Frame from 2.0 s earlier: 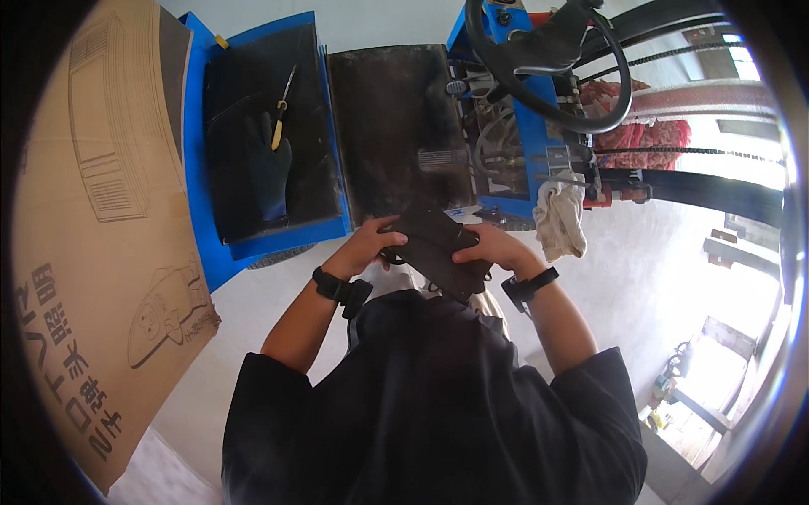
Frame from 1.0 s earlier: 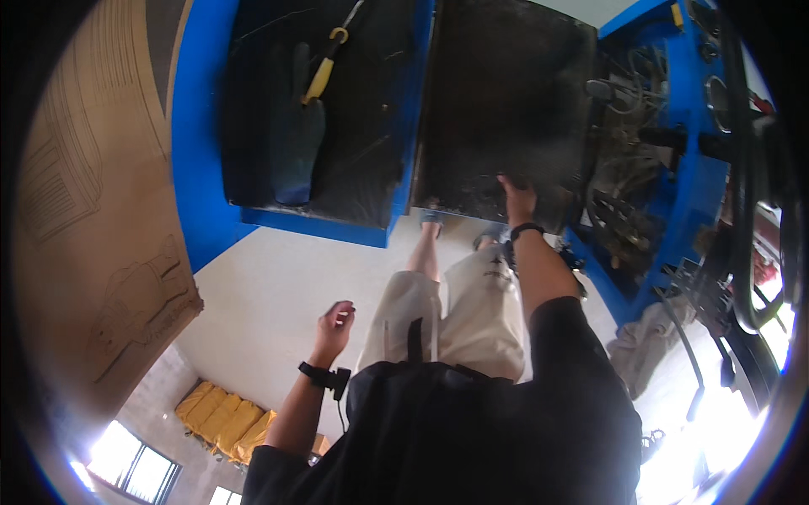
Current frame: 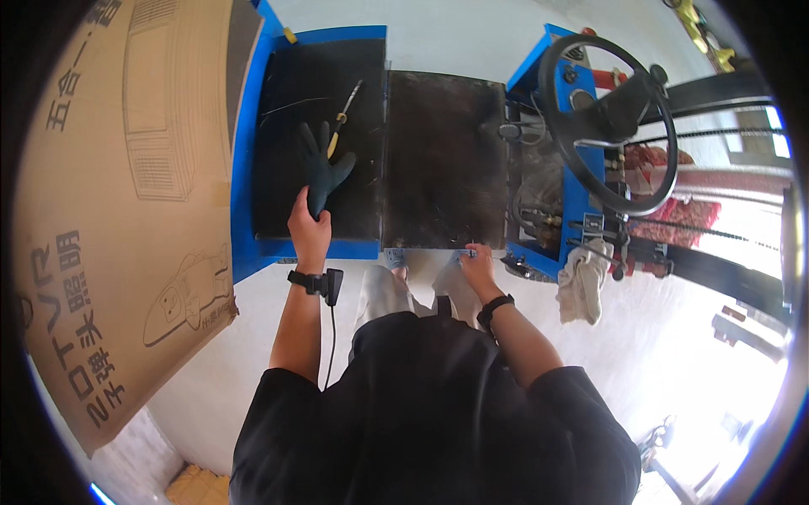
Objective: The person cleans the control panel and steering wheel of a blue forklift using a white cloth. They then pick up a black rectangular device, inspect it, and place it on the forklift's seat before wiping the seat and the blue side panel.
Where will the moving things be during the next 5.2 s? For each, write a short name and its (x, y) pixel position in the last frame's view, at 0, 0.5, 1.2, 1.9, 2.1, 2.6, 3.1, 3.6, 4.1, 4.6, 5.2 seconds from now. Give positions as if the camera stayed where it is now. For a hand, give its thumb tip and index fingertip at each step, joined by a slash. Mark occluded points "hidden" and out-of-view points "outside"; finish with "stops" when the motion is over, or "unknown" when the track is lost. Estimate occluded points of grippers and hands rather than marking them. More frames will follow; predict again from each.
dark blue work glove: (321, 170) (463, 194) (405, 183) (405, 183) (405, 183) (405, 183) hidden hidden hidden hidden hidden
yellow-handled screwdriver: (340, 122) (340, 122) (337, 121) (421, 225) (409, 221) (403, 197) (403, 197) (403, 197) hidden hidden hidden
white cloth: (583, 282) (583, 282) (583, 282) (583, 282) (583, 282) (583, 282) (581, 283) (570, 291) (397, 240) (318, 211) (317, 175)
left hand: (328, 208)/(307, 186) (445, 224)/(448, 198) (328, 145)/(312, 136) (425, 233)/(422, 237) (414, 226)/(411, 232) (401, 229)/(402, 225) (403, 291)/(401, 286) (395, 292)/(393, 285) (370, 259)/(368, 236) (339, 247)/(325, 204) (338, 198)/(324, 155)
right hand: (462, 256)/(468, 247) (490, 303)/(491, 298) (513, 343)/(511, 341) (517, 343)/(516, 341) (522, 352)/(520, 350) (559, 340)/(556, 338) (578, 280)/(601, 258) (562, 295)/(578, 256) (433, 271)/(399, 241) (350, 237)/(325, 208) (345, 183)/(323, 161)

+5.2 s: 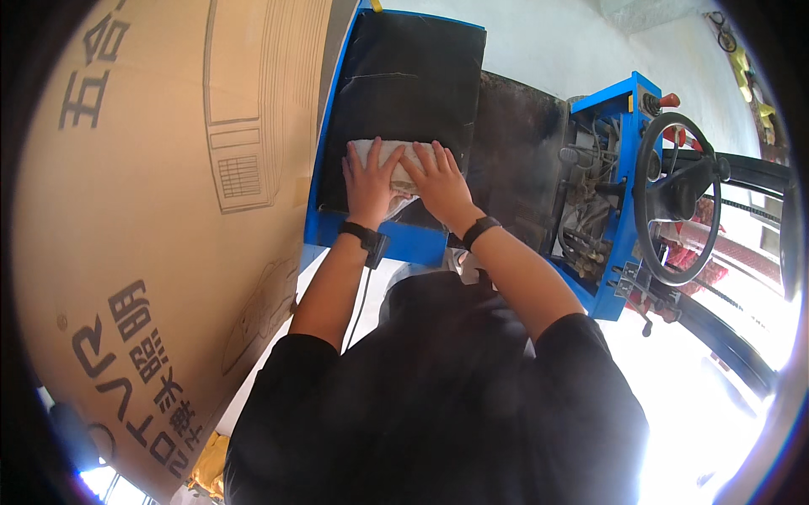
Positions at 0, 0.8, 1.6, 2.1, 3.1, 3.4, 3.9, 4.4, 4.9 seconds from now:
white cloth: (394, 170) (393, 171) (399, 221) (396, 197) (451, 35) (403, 30) (347, 166) (377, 64) (372, 207)
left hand: (406, 195)/(402, 150) (404, 192)/(401, 150) (382, 231)/(369, 199) (385, 198)/(381, 180) (348, 214)/(321, 213) (351, 215)/(323, 213) (356, 214)/(324, 218) (359, 215)/(324, 214) (353, 222)/(320, 210)
right hand: (419, 184)/(403, 157) (417, 185)/(403, 155) (420, 232)/(417, 203) (394, 235)/(384, 183) (458, 46)/(458, 14) (402, 56)/(391, 29) (365, 166)/(333, 166) (378, 86)/(362, 70) (386, 227)/(364, 216)

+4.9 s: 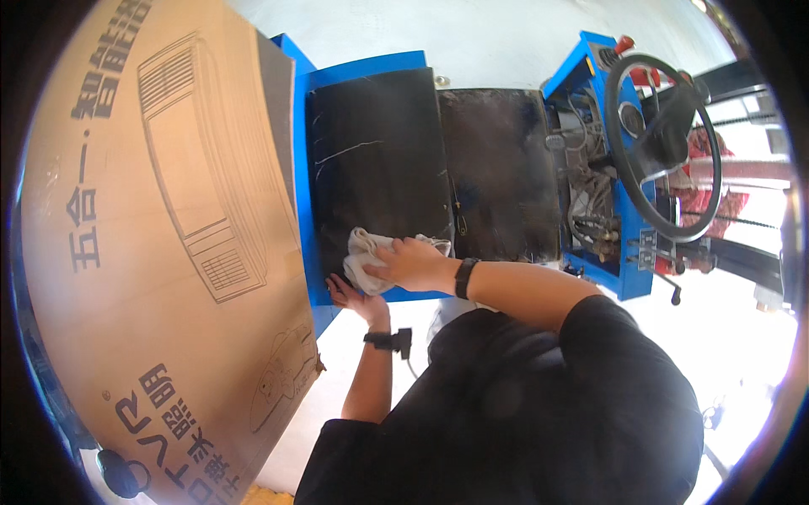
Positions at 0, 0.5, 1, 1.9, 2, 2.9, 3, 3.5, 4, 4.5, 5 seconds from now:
white cloth: (373, 259) (483, 203) (507, 215) (581, 303) (581, 305) (571, 301) (558, 291) (404, 242) (418, 249) stops
black rubber seat mat: (379, 167) (383, 179) (416, 198) (507, 193) (510, 193) (499, 188) (495, 181) stops
left hand: (365, 275)/(332, 272) (352, 272)/(323, 272) (380, 280)/(371, 287) (500, 273)/(484, 264) (504, 271)/(488, 262) (471, 265)/(460, 251) (477, 275)/(471, 263) (414, 295)/(414, 284) (428, 254)/(415, 226) stops
right hand: (391, 274)/(368, 270) (479, 209)/(493, 194) (510, 216)/(498, 219) (579, 310)/(580, 300) (578, 314)/(581, 302) (567, 319)/(574, 296) (553, 311)/(562, 287) (431, 264)/(428, 246) (435, 181)/(428, 171) (419, 161)/(421, 157) (435, 236)/(438, 231)

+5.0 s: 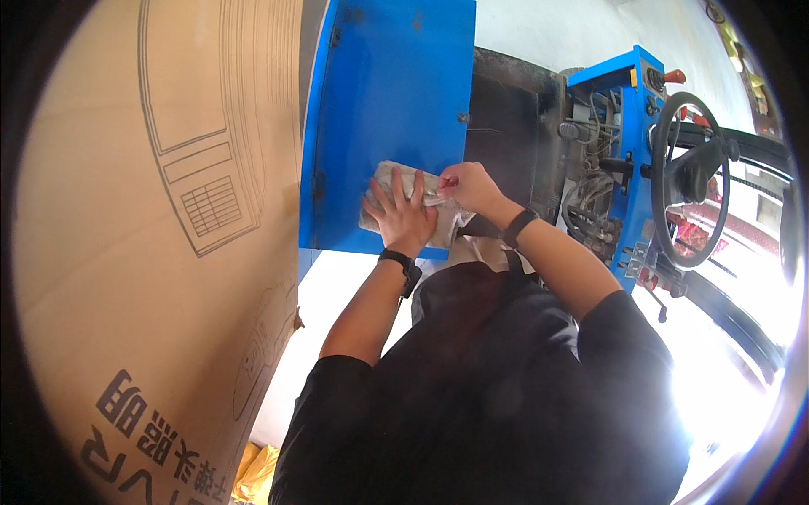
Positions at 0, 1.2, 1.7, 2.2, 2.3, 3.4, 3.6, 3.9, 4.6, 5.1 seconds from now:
white cloth: (412, 202) (408, 198) (405, 200) (401, 189) (394, 192) (393, 198) (406, 199) (413, 195) (414, 223) (416, 199)
left hand: (428, 208)/(418, 171) (428, 200)/(421, 168) (420, 193)/(412, 165) (398, 190)/(391, 163) (393, 191)/(387, 164) (389, 237)/(386, 224) (384, 223)/(383, 204) (371, 195)/(384, 171) (390, 249)/(392, 234) (392, 178)/(378, 159)
right hand: (439, 191)/(442, 186) (436, 177)/(434, 177) (425, 179)/(427, 174) (461, 195)/(457, 193) (478, 215)/(475, 213) (612, 296)/(616, 294) (592, 302)/(595, 301) (582, 288)/(583, 287) (439, 264)/(435, 239) (435, 186)/(445, 163)

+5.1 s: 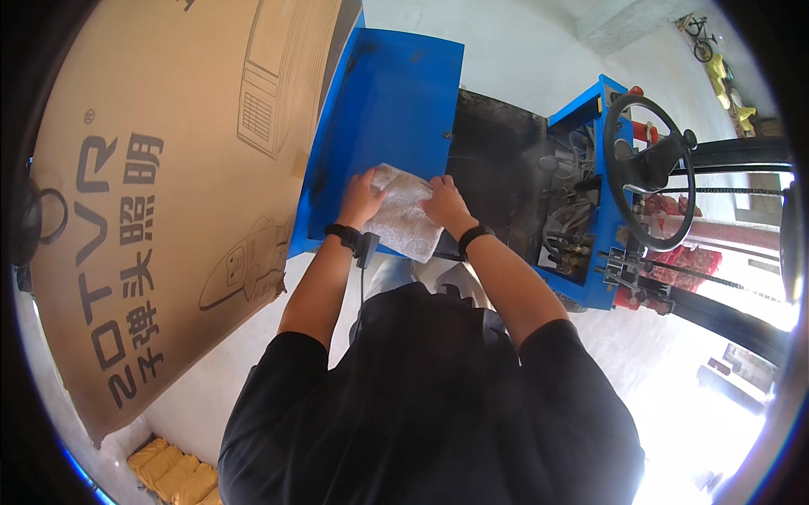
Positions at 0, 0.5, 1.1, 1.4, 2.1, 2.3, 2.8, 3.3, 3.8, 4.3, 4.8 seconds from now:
white cloth: (403, 211) (377, 193) (389, 205) (385, 200) (415, 161) (424, 131) (437, 55) (383, 39) (374, 118) (384, 60) (398, 33)
left hand: (383, 189)/(373, 172) (360, 194)/(361, 178) (369, 209)/(361, 194) (405, 223)/(405, 188) (424, 176)/(440, 148) (430, 144)/(448, 118) (442, 63)/(455, 43) (387, 49)/(395, 29) (385, 137)/(387, 109) (401, 67)/(394, 47) (416, 34)/(408, 20)
right hand: (421, 200)/(431, 181) (412, 197)/(409, 180) (405, 207)/(405, 191) (408, 197)/(407, 183) (439, 190)/(435, 199) (437, 195)/(435, 205) (433, 205)/(435, 210) (432, 205)/(433, 210) (438, 201)/(438, 208) stops

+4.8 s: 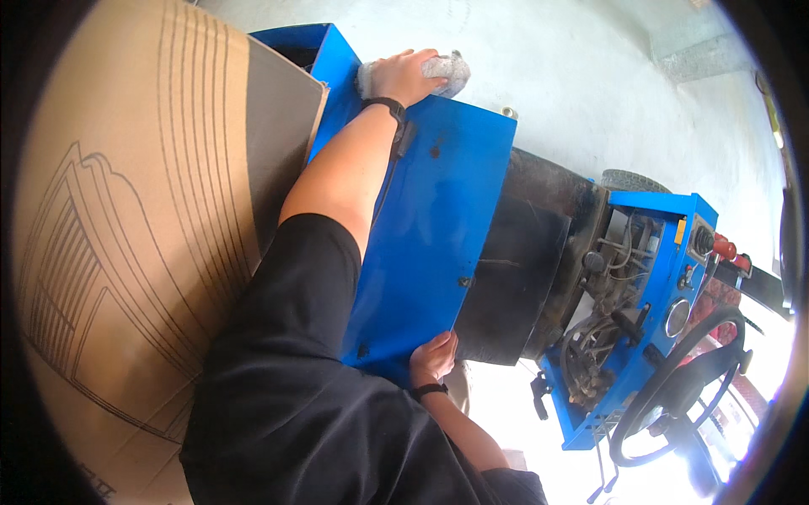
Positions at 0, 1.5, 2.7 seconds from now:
white cloth: (417, 76) (399, 338) (369, 248)
left hand: (444, 78)/(433, 53) (426, 361)/(429, 345) (370, 256)/(365, 231)
right hand: (448, 330)/(448, 326) (431, 359)/(432, 334) (487, 404)/(489, 400)

